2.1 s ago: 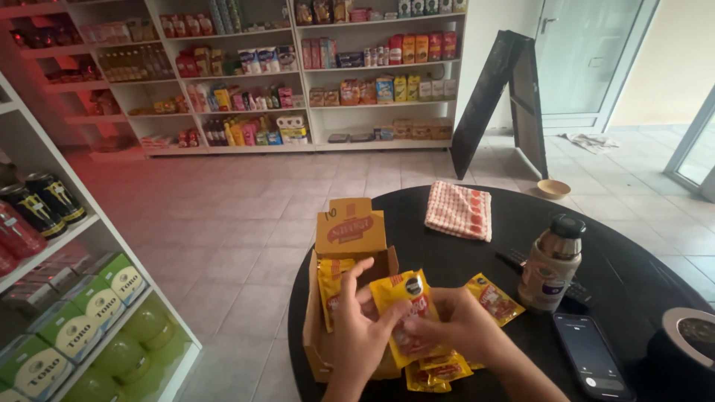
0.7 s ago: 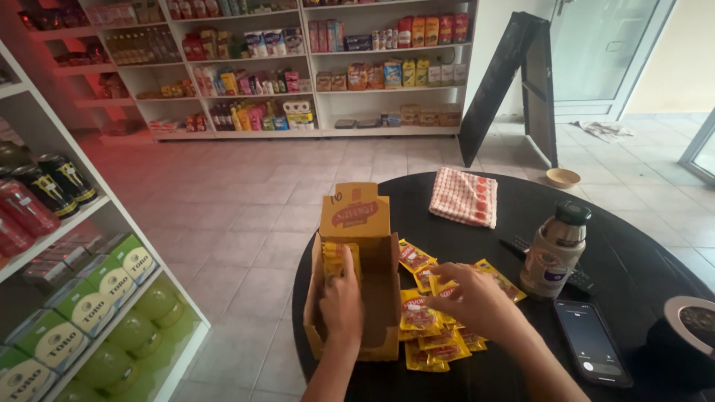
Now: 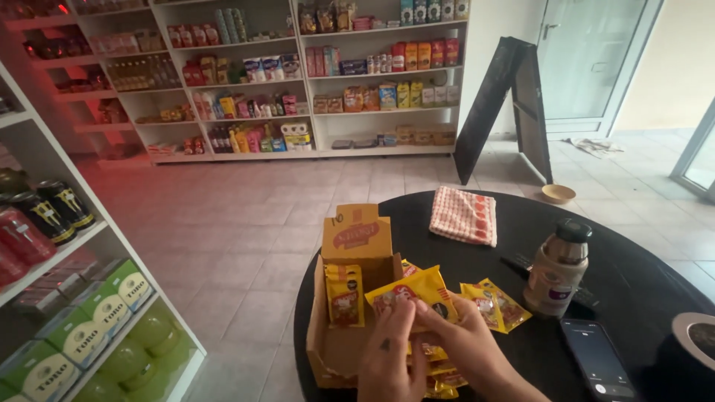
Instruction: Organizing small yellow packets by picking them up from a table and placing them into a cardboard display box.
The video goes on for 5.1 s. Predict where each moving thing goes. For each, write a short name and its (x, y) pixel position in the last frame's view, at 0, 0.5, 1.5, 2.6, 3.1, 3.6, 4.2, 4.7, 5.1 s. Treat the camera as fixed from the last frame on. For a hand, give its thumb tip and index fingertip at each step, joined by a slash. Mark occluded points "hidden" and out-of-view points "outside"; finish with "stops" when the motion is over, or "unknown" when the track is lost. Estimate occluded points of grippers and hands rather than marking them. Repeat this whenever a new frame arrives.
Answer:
yellow Savora packet: (411, 301) (433, 313) (441, 326) hidden hidden (427, 317) (427, 317) hidden hidden
yellow Savora packet: (344, 295) (344, 295) (344, 292) (428, 305) (446, 312) (442, 302) (434, 285) stops
yellow Savora packet: hidden hidden hidden (351, 283) (339, 281) (344, 281) (342, 280) (421, 303) (424, 287)
left hand: (420, 337)/(408, 300) (420, 341)/(399, 318) (343, 310)/(328, 285) (447, 326)/(420, 288) (361, 318)/(351, 276) (348, 309)/(339, 265) (349, 312)/(348, 298) (410, 308)/(392, 279) (429, 321)/(414, 302)
right hand: (412, 300)/(402, 301) (435, 295)/(434, 300) (440, 311)/(445, 281) (436, 293)/(439, 298) (447, 304)/(451, 282) (438, 310)/(450, 294) (437, 308)/(446, 291) (422, 320)/(422, 303) (430, 294)/(418, 294)

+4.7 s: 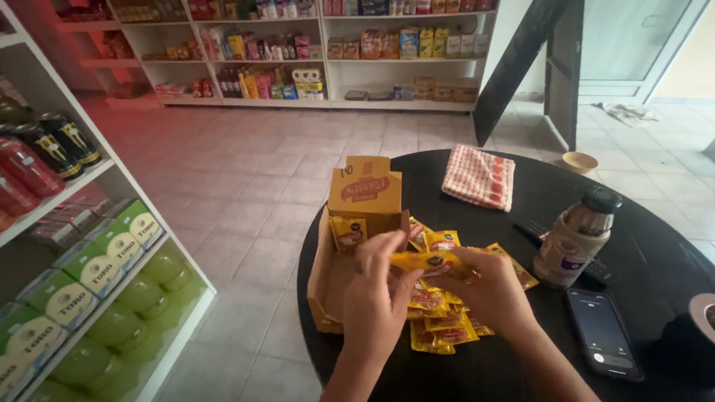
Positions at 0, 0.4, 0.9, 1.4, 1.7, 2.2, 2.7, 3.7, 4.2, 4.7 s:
yellow Savora packet: (444, 245) (444, 245) (444, 245) (444, 245) (444, 245) (444, 245) (444, 245) (435, 243) (456, 203) (330, 258)
yellow Savora packet: (430, 265) (435, 249) (435, 308) (419, 346) (451, 285) (358, 251) (320, 257) (332, 251) (331, 253) hidden
left hand: (418, 269)/(401, 238) (436, 283)/(422, 263) (422, 322)/(418, 311) (401, 350)/(398, 346) (389, 339)/(374, 297) (398, 357)/(390, 358) (380, 325)/(355, 295) (375, 306)/(342, 266) (374, 306)/(344, 269) (366, 310)/(353, 289)
right hand: (429, 281)/(430, 264) (440, 256)/(427, 254) (458, 272)/(452, 278) (433, 323)/(438, 335) (484, 277)/(473, 276) (389, 238)/(384, 238) (333, 251)/(342, 258) (433, 251)/(450, 221) (450, 206)/(462, 175) (325, 262)/(326, 241)

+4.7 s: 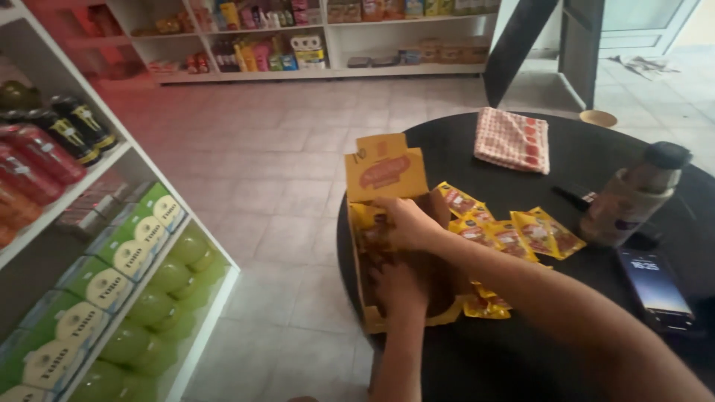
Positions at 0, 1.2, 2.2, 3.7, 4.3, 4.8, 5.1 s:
yellow Savora packet: (456, 200) (445, 192) (365, 227) (371, 228) (370, 228) hidden hidden
yellow Savora packet: hidden (471, 227) (471, 227) (470, 232) (407, 183) (370, 246) (376, 247)
left hand: (415, 280)/(398, 260) (415, 273)/(381, 233) (409, 264)/(384, 252) (402, 274)/(384, 241) (405, 269)/(382, 247) (420, 272)/(399, 265) (400, 265)/(383, 251)
right hand: (372, 235)/(370, 213) (452, 207)/(456, 198) (371, 230)/(369, 224) (443, 224)/(444, 219) (420, 175)/(420, 158) (371, 235)/(378, 237) (440, 182)/(440, 182)

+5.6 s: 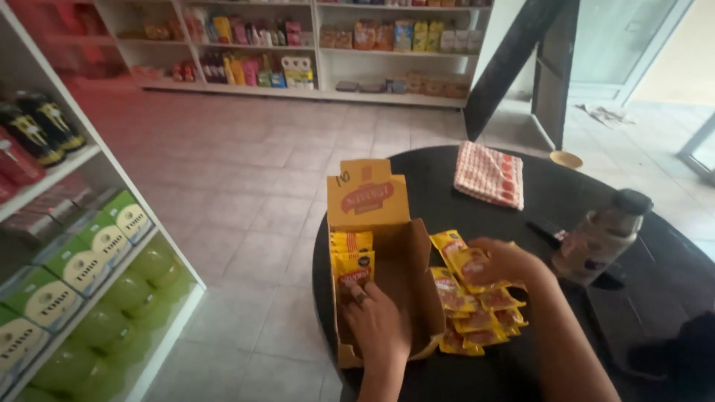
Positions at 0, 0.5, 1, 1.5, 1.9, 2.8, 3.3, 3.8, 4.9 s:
yellow Savora packet: (475, 267) (481, 235) (364, 273) (352, 268) (355, 276) (354, 276) (355, 277) (356, 278) hidden
yellow Savora packet: (506, 266) (506, 266) (506, 266) (506, 266) (506, 266) (502, 258) (501, 263) (524, 205) (359, 280)
left hand: (403, 309)/(370, 285) (404, 311)/(373, 288) (392, 298)/(383, 295) (393, 307)/(389, 312) (412, 306)/(375, 283) (402, 308)/(372, 284) (399, 309)/(372, 287) (390, 304)/(371, 284) (391, 305)/(384, 302)
right hand: (469, 278)/(468, 245) (482, 247)/(478, 212) (376, 261)/(383, 253) (358, 254)/(352, 245) (359, 263)/(359, 258) (490, 261)/(512, 235) (491, 267)/(509, 242) (524, 200)/(537, 195) (396, 247)/(397, 241)

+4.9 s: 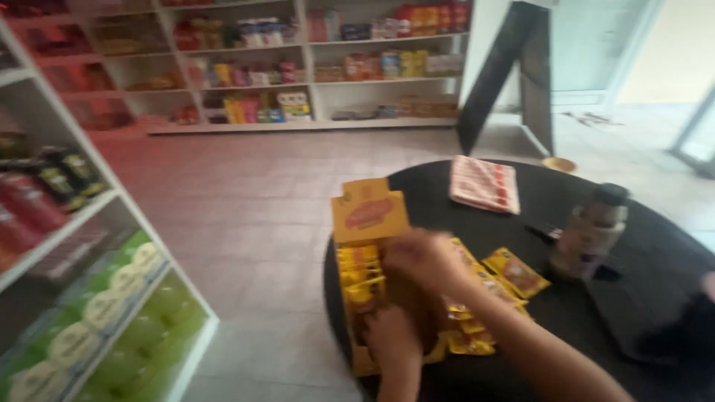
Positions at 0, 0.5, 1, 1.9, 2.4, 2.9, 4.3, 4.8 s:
yellow Savora packet: (515, 271) (510, 275) (518, 288) (369, 309) (361, 306) (362, 312) (368, 306) hidden
yellow Savora packet: (456, 259) (456, 259) (456, 259) (456, 259) (456, 259) (456, 259) (440, 237) (367, 313)
left hand: (398, 318)/(391, 316) (393, 318)/(387, 311) (393, 327)/(381, 307) (424, 322)/(401, 299) (417, 339)/(409, 351) (425, 333)/(378, 307) (417, 331)/(386, 328) (421, 339)/(386, 320)
right hand: (396, 260)/(397, 254) (497, 274)/(512, 239) (511, 286)/(512, 264) (388, 292)/(391, 291) (371, 288)/(376, 288) (375, 292)/(371, 294) (440, 243)/(431, 238) (383, 307)/(369, 303)

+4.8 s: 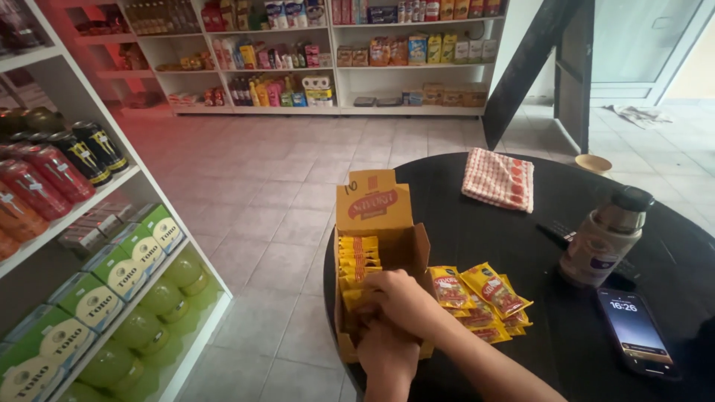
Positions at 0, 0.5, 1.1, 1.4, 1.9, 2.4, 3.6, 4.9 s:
yellow Savora packet: (495, 290) (496, 292) (497, 294) (496, 283) (374, 295) (351, 311) (354, 315) hidden
yellow Savora packet: hidden hidden hidden hidden (498, 305) (498, 305) (389, 283) (364, 337)
left hand: (413, 329)/(380, 308) (409, 318)/(384, 323) (409, 321)/(384, 325) (409, 320)/(387, 324) (410, 327)/(391, 341) (409, 325)/(389, 320) (408, 325)/(389, 337) (427, 352)/(392, 367)
right hand: (373, 295)/(361, 290) (428, 236)/(419, 230) (467, 276)/(473, 265) (482, 259)/(476, 259) (396, 272)/(393, 270) (371, 289)/(366, 288) (411, 268)/(407, 258) (427, 277)/(432, 263)

